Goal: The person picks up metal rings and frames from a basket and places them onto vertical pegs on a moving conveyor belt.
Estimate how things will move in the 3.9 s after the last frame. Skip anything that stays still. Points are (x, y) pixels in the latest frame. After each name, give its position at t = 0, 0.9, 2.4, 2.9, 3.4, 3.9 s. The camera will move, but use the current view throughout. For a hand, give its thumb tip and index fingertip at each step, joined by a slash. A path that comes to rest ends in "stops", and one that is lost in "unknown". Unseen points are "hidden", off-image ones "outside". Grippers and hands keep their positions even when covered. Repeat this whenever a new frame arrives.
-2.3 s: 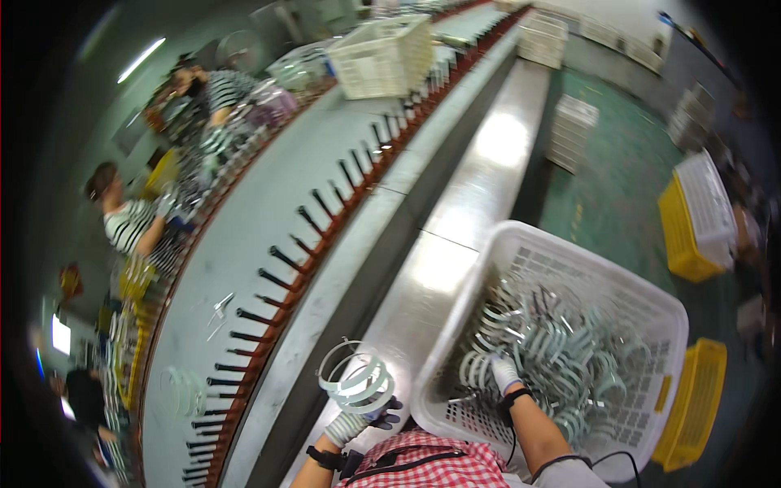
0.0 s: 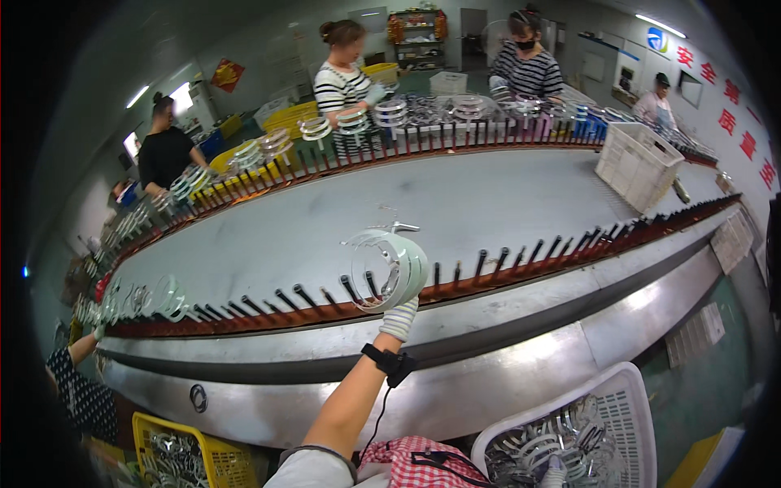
metal frame with pale rings: (388, 268) (496, 225) (496, 225) (496, 225) hidden hidden
metal frame with pale rings: hidden (649, 377) (666, 312) (660, 208) (660, 191) (652, 176)
metal frame with pale rings: hidden hidden hidden hidden (712, 322) (689, 303)
left hand: (401, 271)/(404, 256) (574, 405)/(586, 380) (639, 354)/(632, 357) (642, 236)/(640, 228) (648, 215)/(636, 203) (685, 292)/(680, 301)
right hand: (558, 457)/(549, 455) (632, 404)/(620, 415) (656, 373)/(655, 374) (709, 353)/(705, 355) (720, 322)/(714, 331) (717, 310)/(710, 316)

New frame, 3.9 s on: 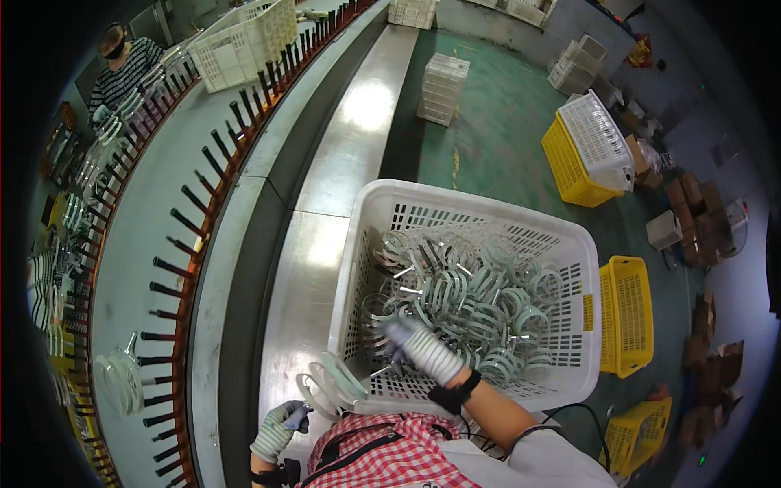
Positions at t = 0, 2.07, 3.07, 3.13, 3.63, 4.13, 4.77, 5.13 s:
metal frame with pale rings: (330, 384) (278, 217) (228, 109) (212, 109) (205, 100) (198, 97) stops
metal frame with pale rings: hidden hidden hidden hidden (414, 66) outside outside outside
left hand: (306, 407)/(312, 409) (290, 293)/(307, 300) (255, 158)/(246, 151) (234, 146)/(225, 139) (222, 142)/(211, 142) (373, 95)/(365, 88) (356, 39)/(353, 30) (322, 15)/(313, 11)
right hand: (400, 328)/(393, 330) (402, 225)/(395, 227) (405, 171)/(408, 177) (410, 164)/(412, 170) (437, 119)/(437, 126) (398, 66)/(398, 72) (452, 49)/(450, 49) (475, 87)/(475, 91)

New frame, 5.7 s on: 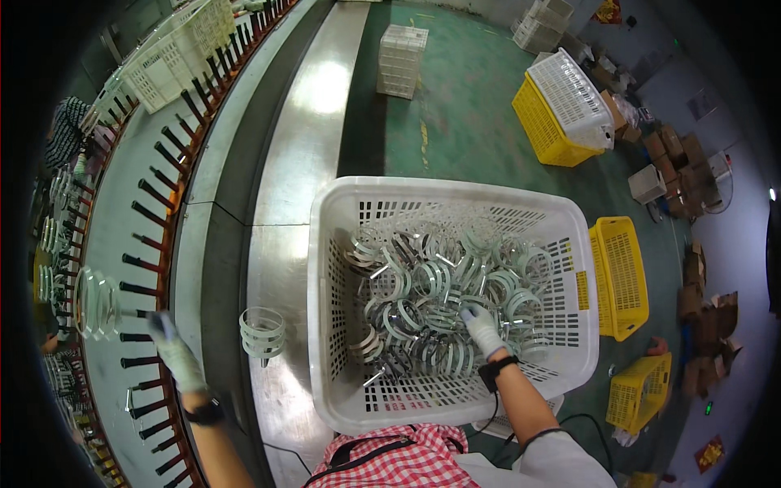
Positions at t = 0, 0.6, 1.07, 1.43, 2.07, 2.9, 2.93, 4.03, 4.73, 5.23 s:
metal frame with pale and dark rings: hidden (395, 316) (381, 319) (331, 364) (227, 299) (191, 179) (183, 165) (134, 129) (93, 261) (84, 335)
metal frame with pale rings: hidden hidden hidden hidden hidden hidden hidden (266, 196) (246, 245) (243, 251)
left hand: (164, 316)/(152, 309) (281, 396)/(275, 382) (340, 376)/(325, 342) (314, 404)/(313, 391) (256, 357)/(286, 360) (227, 193)/(224, 180) (215, 179)/(214, 167) (155, 134)/(151, 146) (119, 249)/(111, 249) (102, 312)/(106, 320)
right hand: (465, 310)/(466, 308) (399, 311)/(403, 309) (405, 341)/(405, 335) (429, 302)/(421, 295) (495, 260)/(492, 263) (462, 160)/(457, 161) (460, 158)/(455, 158) (275, 187)/(273, 195) (256, 234)/(253, 237) (250, 244)/(249, 247)

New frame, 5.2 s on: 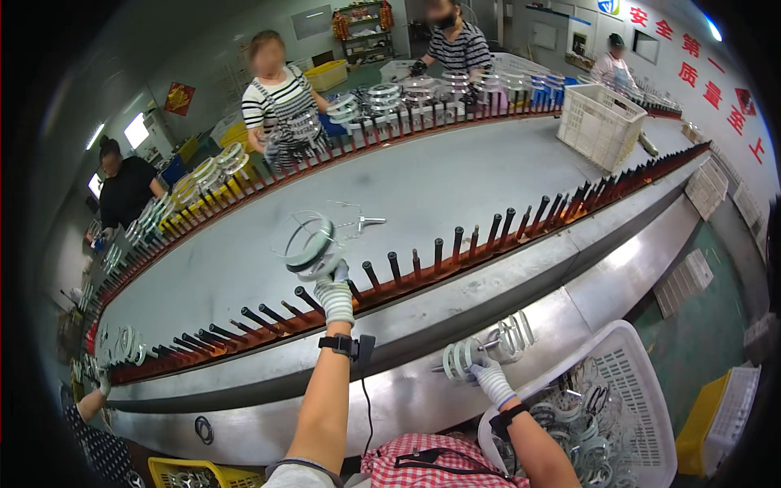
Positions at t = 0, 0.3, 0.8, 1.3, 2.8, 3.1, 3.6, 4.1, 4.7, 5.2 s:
metal frame with pale and dark rings: (310, 246) (292, 250) (250, 292) (198, 308) hidden hidden hidden hidden hidden hidden
metal frame with pale rings: (463, 360) (450, 363) (410, 376) (379, 392) (224, 289) (214, 280) (194, 261) (172, 287) (173, 302) (170, 306)
left hand: (341, 263)/(337, 266) (321, 273)/(320, 270) (266, 328)/(249, 320) (207, 311)/(198, 299) (255, 314)/(252, 294) (228, 286)/(228, 278) (214, 278)/(213, 279) (190, 302)/(188, 299) (198, 312)/(199, 313) (194, 300)/(195, 297)
right hand: (472, 364)/(468, 363) (473, 366)/(470, 364) (461, 366)/(459, 364) (447, 377)/(445, 374) outside/(346, 486) outside/(382, 487) (514, 472)/(516, 470) (513, 415)/(525, 415) (549, 399)/(553, 395) (593, 424)/(592, 424)

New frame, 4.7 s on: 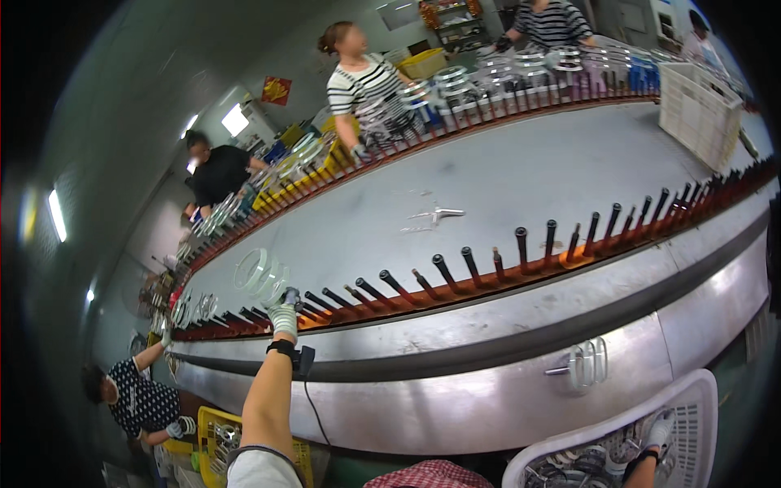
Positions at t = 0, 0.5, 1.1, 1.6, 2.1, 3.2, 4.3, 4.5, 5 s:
metal frame with pale rings: (585, 365) (585, 365) (585, 365) (585, 365) (585, 365) (609, 354) (470, 248) (409, 239) (409, 239)
metal frame with pale rings: (261, 277) (256, 281) (266, 287) (201, 295) (201, 295) hidden hidden hidden hidden
metal frame with pale and peach rings: hidden hidden hidden (329, 338) (316, 303) (316, 268) (253, 310) hidden hidden
left hand: (293, 290)/(293, 291) (289, 275)/(290, 272) (289, 293)/(284, 295) (418, 378)/(414, 342) (403, 321)/(410, 305) (340, 287)/(335, 277) (377, 360)/(377, 345) (401, 362)/(407, 347) (559, 435)/(565, 429)
right hand: (664, 413)/(667, 408) (705, 442)/(702, 443) unknown

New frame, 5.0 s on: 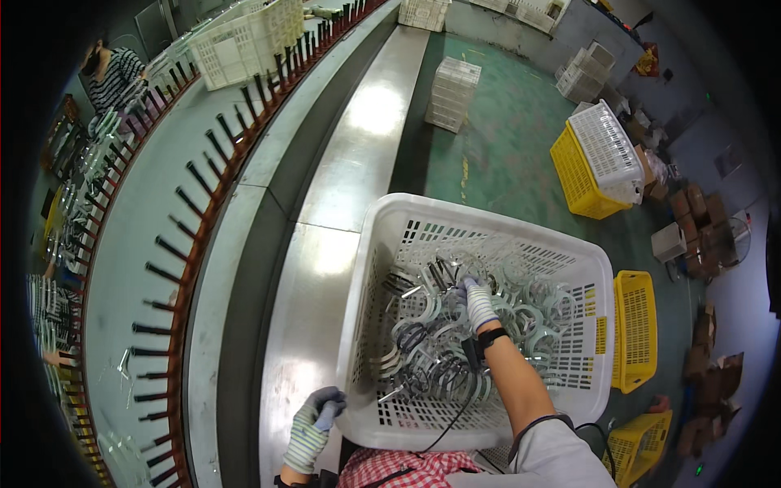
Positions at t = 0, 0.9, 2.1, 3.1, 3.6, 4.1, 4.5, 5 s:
metal frame with dark rings: hidden (408, 256) (165, 267) (96, 351) (96, 351) hidden hidden hidden
metal frame with pale rings: hidden (466, 199) (372, 164) (129, 412) (97, 360) (118, 213) (108, 261) (99, 437)
left hand: (334, 403)/(336, 392) (412, 287)/(409, 280) (216, 278)/(213, 259) (200, 368)/(183, 349) (216, 312)/(214, 294) (152, 212)/(146, 200) (150, 250)/(143, 241) (222, 387)/(219, 369)
right hand: (465, 278)/(462, 275) (448, 253)/(450, 255) (382, 215)/(381, 209) (276, 372)/(279, 366) (303, 436)/(305, 415) outside outside/(423, 485) (437, 364)/(429, 366)

